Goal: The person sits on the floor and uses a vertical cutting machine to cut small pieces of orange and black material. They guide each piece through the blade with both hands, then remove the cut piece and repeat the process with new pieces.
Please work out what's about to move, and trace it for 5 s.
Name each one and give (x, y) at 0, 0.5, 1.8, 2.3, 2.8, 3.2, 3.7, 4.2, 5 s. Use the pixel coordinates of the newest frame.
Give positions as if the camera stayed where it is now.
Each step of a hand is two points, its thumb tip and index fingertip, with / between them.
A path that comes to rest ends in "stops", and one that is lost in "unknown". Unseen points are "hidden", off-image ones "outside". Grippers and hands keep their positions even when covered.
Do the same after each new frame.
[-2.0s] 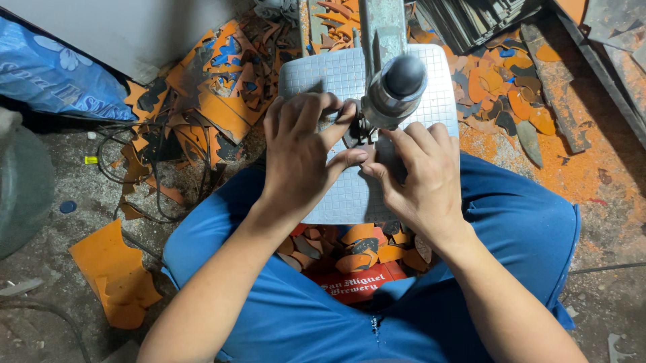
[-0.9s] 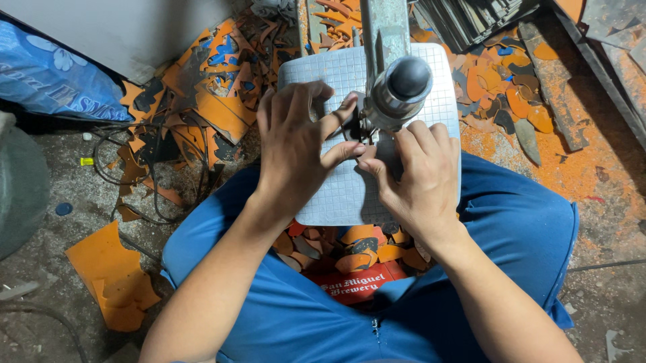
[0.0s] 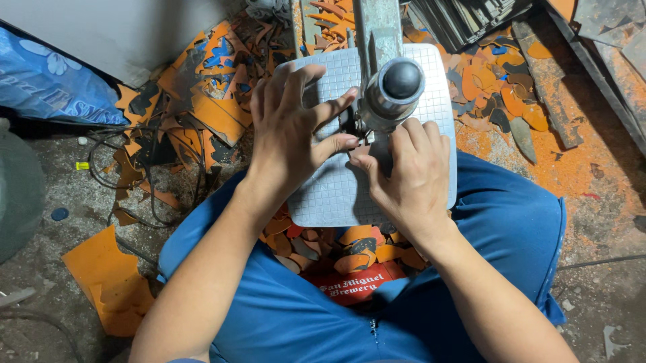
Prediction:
curved dark brown piece: (351, 132) (350, 129) (350, 125) (349, 123) (348, 125) (346, 125) (331, 167) hidden hidden
small grey-brown cut piece: hidden hidden hidden hidden hidden hidden (384, 185) (440, 125) hidden
left hand: (356, 146)/(351, 98) (355, 141)/(352, 93) (347, 128)/(355, 89) (346, 121)/(356, 87) (348, 120)/(356, 87) (345, 117)/(353, 87) (342, 179)/(304, 156) (342, 202)/(345, 189) (354, 269)/(351, 263)
right hand: (352, 158)/(382, 142) (352, 157)/(383, 136) (350, 151)/(382, 126) (348, 148)/(381, 122) (344, 147)/(378, 122) (346, 147)/(378, 125) (376, 206)/(388, 167) (437, 190)/(461, 132) (440, 291)/(439, 281)

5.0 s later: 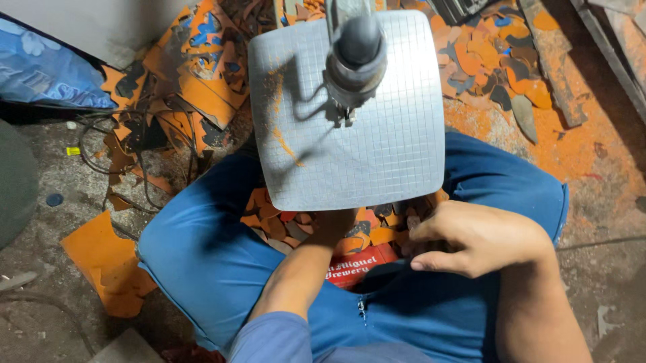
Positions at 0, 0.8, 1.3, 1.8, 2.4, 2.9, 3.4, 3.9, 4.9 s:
flat orange piece: hidden (389, 259) (341, 176) (346, 159) (347, 155) stops
left hand: (348, 259)/(345, 253) (377, 269)/(373, 254) (328, 173)/(310, 158) (344, 181)/(326, 149) (345, 177)/(325, 145) (344, 175)/(326, 144) (342, 175)/(327, 144) (339, 174)/(326, 144) (340, 171)/(327, 136)
right hand: (418, 274)/(420, 265) (448, 161)/(435, 172) (354, 205)/(355, 164) (362, 183)/(360, 152) (361, 179)/(361, 149) (360, 178)/(360, 150) (358, 177)/(366, 154) (354, 177)/(365, 153) (353, 173)/(364, 152)

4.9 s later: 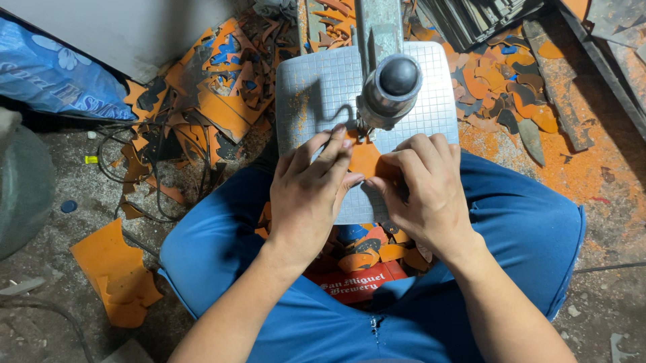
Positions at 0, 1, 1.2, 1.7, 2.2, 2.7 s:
left hand: (360, 178)/(348, 143) (358, 174)/(347, 142) (358, 174)/(347, 141) (358, 171)/(348, 138) (356, 168)/(347, 138) (353, 164)/(347, 130)
right hand: (372, 181)/(385, 161) (368, 178)/(385, 160) (368, 178)/(384, 160) (365, 175)/(382, 159) (366, 173)/(381, 157) (364, 170)/(380, 155)

